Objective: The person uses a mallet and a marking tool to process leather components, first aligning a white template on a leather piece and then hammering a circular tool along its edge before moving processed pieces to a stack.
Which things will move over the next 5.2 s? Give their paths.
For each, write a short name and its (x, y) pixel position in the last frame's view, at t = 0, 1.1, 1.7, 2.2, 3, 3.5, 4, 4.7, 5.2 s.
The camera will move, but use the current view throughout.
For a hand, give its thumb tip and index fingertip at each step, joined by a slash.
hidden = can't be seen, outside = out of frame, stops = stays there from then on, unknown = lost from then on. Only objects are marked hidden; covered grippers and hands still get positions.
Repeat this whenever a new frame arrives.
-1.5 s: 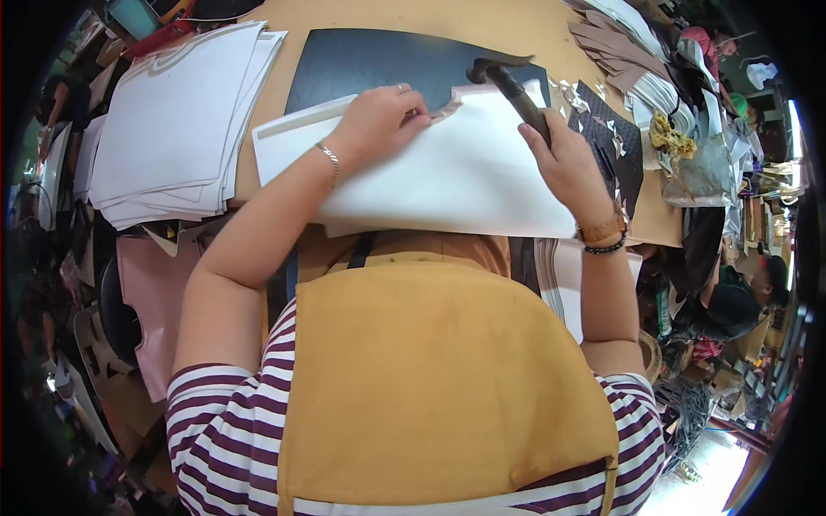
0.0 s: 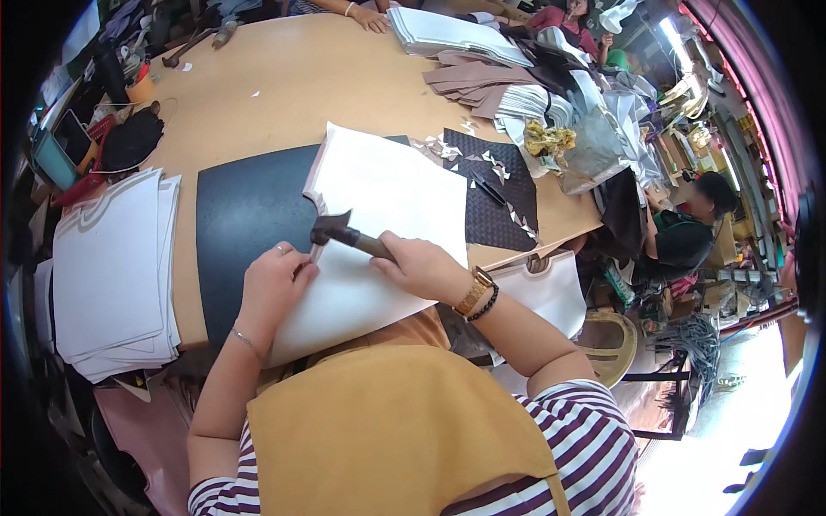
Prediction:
hammer: (357, 240) (333, 258) (313, 260) (320, 276) (316, 280) (285, 286) (294, 271) (316, 252) (281, 240)
white and pink leather panel: (374, 232) (367, 257) (366, 257) (368, 251) (368, 252) (363, 254) (369, 249) (372, 249) (368, 255)
left hand: (313, 269)/(304, 263) (296, 278)/(295, 265) (298, 279)/(295, 278) (294, 276)/(292, 270) (289, 286)/(285, 279) (293, 305)/(263, 292) (293, 292)/(265, 266) (290, 255)/(286, 241) (285, 266)/(290, 239)
right hand: (376, 260)/(391, 248) (378, 271)/(396, 263) (370, 257)/(390, 249) (371, 279)/(390, 268) (369, 287)/(382, 273) (346, 286)/(357, 273) (355, 276)/(369, 265) (368, 267)/(388, 260) (342, 240)/(356, 234)

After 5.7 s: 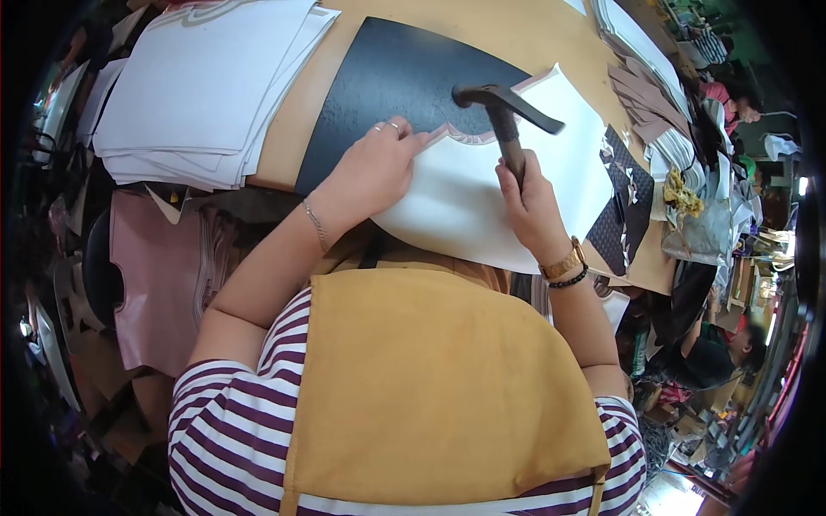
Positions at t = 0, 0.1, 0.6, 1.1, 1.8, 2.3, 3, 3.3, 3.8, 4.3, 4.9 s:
hammer: (505, 128) (491, 139) (475, 152) (448, 166) (633, 180) (628, 207) stops
white and pink leather panel: (490, 190) (488, 190) (492, 190) (490, 186) (491, 191) (379, 184) (52, 351) (159, 278) (166, 273) (146, 280) (146, 280)
white leather panel with taped edge: (196, 80) (196, 80) (196, 80) (196, 80) (196, 80) (196, 80) (196, 80) (196, 80) (196, 80) (196, 80) (187, 47)
left hand: (411, 157)/(420, 141) (409, 158)/(418, 143) (390, 173)/(399, 157) (373, 183)/(372, 174) (377, 246)/(378, 236) (188, 160)/(211, 126) unknown
right hand: (498, 169)/(509, 172) (496, 176)/(509, 177) (478, 187)/(494, 188) (457, 204)/(471, 197) (625, 199)/(636, 195) (574, 156)/(582, 140) (542, 148)/(549, 130) (543, 151)/(549, 131) (543, 151)/(550, 131) (538, 154)/(547, 134) (527, 157)/(541, 136)

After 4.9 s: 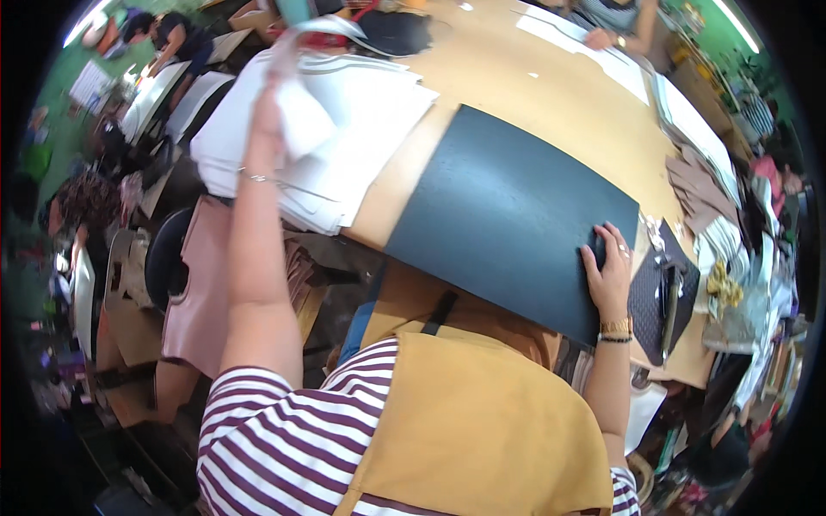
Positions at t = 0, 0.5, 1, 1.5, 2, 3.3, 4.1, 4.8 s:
white leather panel with taped edge: (307, 97) (517, 197) (487, 203) (495, 210) (487, 210) (520, 220) (530, 260) (524, 250)
black thread snips: hidden hidden hidden (599, 267) (589, 254) (620, 256) (598, 254) (583, 211)
left hand: (274, 76)/(296, 84) (456, 273)/(472, 244) (524, 323)/(559, 287) (531, 331)/(567, 298) (534, 335)/(569, 300) (484, 239)/(491, 171) (544, 197)/(549, 175) (556, 186)/(549, 190)
right hand: (586, 249)/(600, 229) (644, 263)/(656, 255) (665, 297)/(667, 292) (588, 245)/(578, 267) (581, 235)/(574, 258) (593, 239)/(598, 233) (563, 244)/(577, 237) (573, 211)/(562, 223)

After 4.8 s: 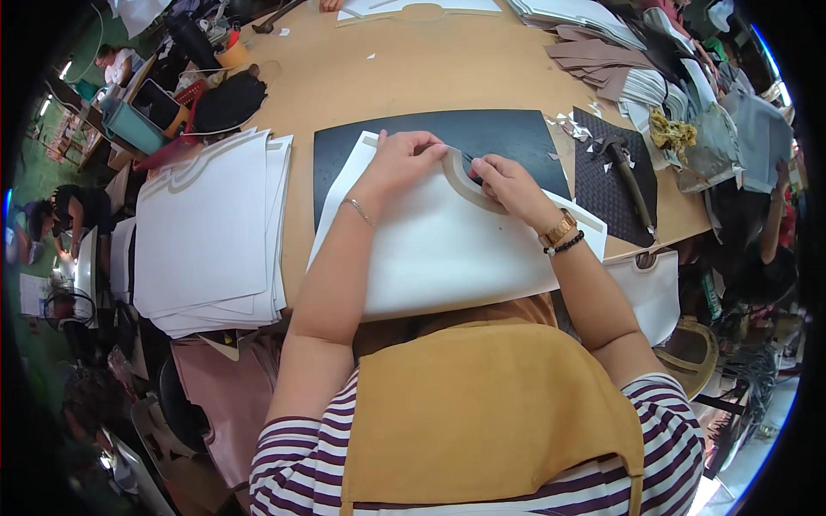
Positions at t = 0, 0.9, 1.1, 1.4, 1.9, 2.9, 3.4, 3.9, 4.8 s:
white leather panel with taped edge: (439, 239) (443, 240) (443, 239) (443, 239) (441, 240) (433, 219) (406, 170) (403, 197) (401, 201)
black thread snips: (474, 165) (473, 168) (474, 169) (474, 170) (469, 165) (588, 181) (536, 253) (522, 209) (517, 205)
right hand: (474, 163)/(472, 178) (467, 150)/(474, 175) (467, 151)/(465, 174) (470, 153)/(467, 176) (463, 144)/(463, 169) (573, 178)/(578, 167) (520, 255)/(515, 249) (509, 197)/(516, 224) (502, 192)/(514, 218)

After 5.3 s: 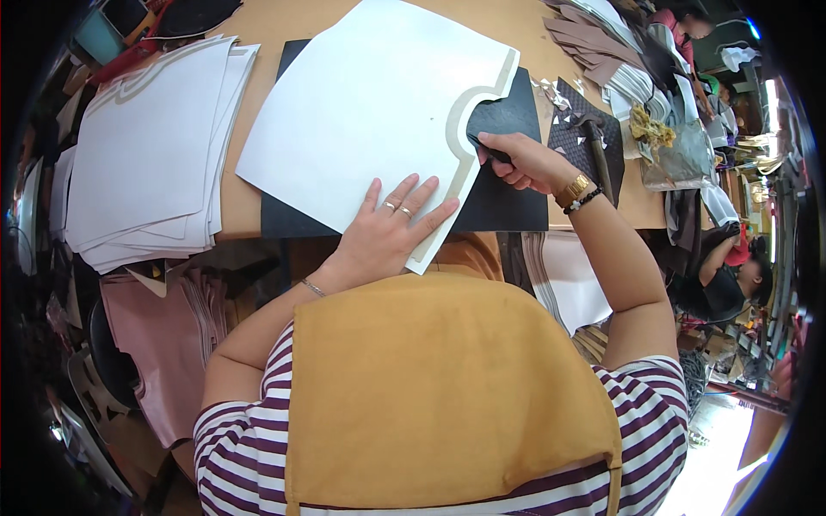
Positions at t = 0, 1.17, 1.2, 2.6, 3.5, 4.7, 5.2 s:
white leather panel with taped edge: (368, 126) (369, 118) (369, 119) (371, 123) (403, 137) (407, 177) (410, 183)
black thread snips: (489, 150) (498, 103) (498, 102) (491, 107) (534, 125) hidden hidden
left hand: (436, 259)/(451, 201) (427, 244)/(447, 196) (427, 244)/(447, 197) (430, 247)/(447, 197) (422, 171)/(406, 98) (475, 123)/(472, 115) (468, 128)/(477, 121)
right hand: (481, 135)/(487, 163) (492, 108)/(509, 109) (492, 108)/(508, 109) (486, 111)/(501, 113) (522, 129)/(534, 111) (506, 127)/(500, 117) (580, 128)/(590, 117)

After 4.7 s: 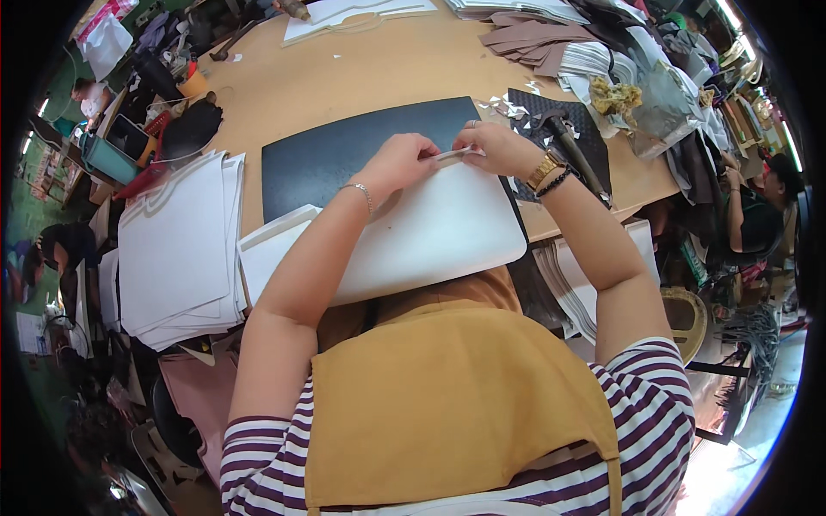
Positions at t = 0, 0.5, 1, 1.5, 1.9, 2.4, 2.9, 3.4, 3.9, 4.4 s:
hammer: (576, 154) (563, 137) (507, 117) (471, 150) (454, 152) (429, 159) (461, 182) (457, 176) (455, 174) (442, 158)
white leather panel with taped edge: (394, 232) (397, 237) (391, 237) (385, 243) (383, 243) (374, 251) (383, 248) (391, 241) stops
left hand: (436, 165)/(434, 158) (431, 172)/(438, 163) (415, 179)/(418, 171) (407, 181)/(411, 176) (405, 195)/(405, 182) (391, 234)/(368, 212) (396, 220)/(378, 213) (409, 186)/(401, 186) (408, 190)/(411, 182) (409, 190)/(410, 182)
right hand: (467, 158)/(459, 150) (544, 128)/(550, 113) (508, 153)/(511, 150) (479, 177)/(489, 175) (465, 180)/(477, 175) (441, 188)/(453, 180) (472, 206)/(487, 205) (468, 200)/(482, 196) (466, 198)/(481, 193) (455, 182)/(469, 173)

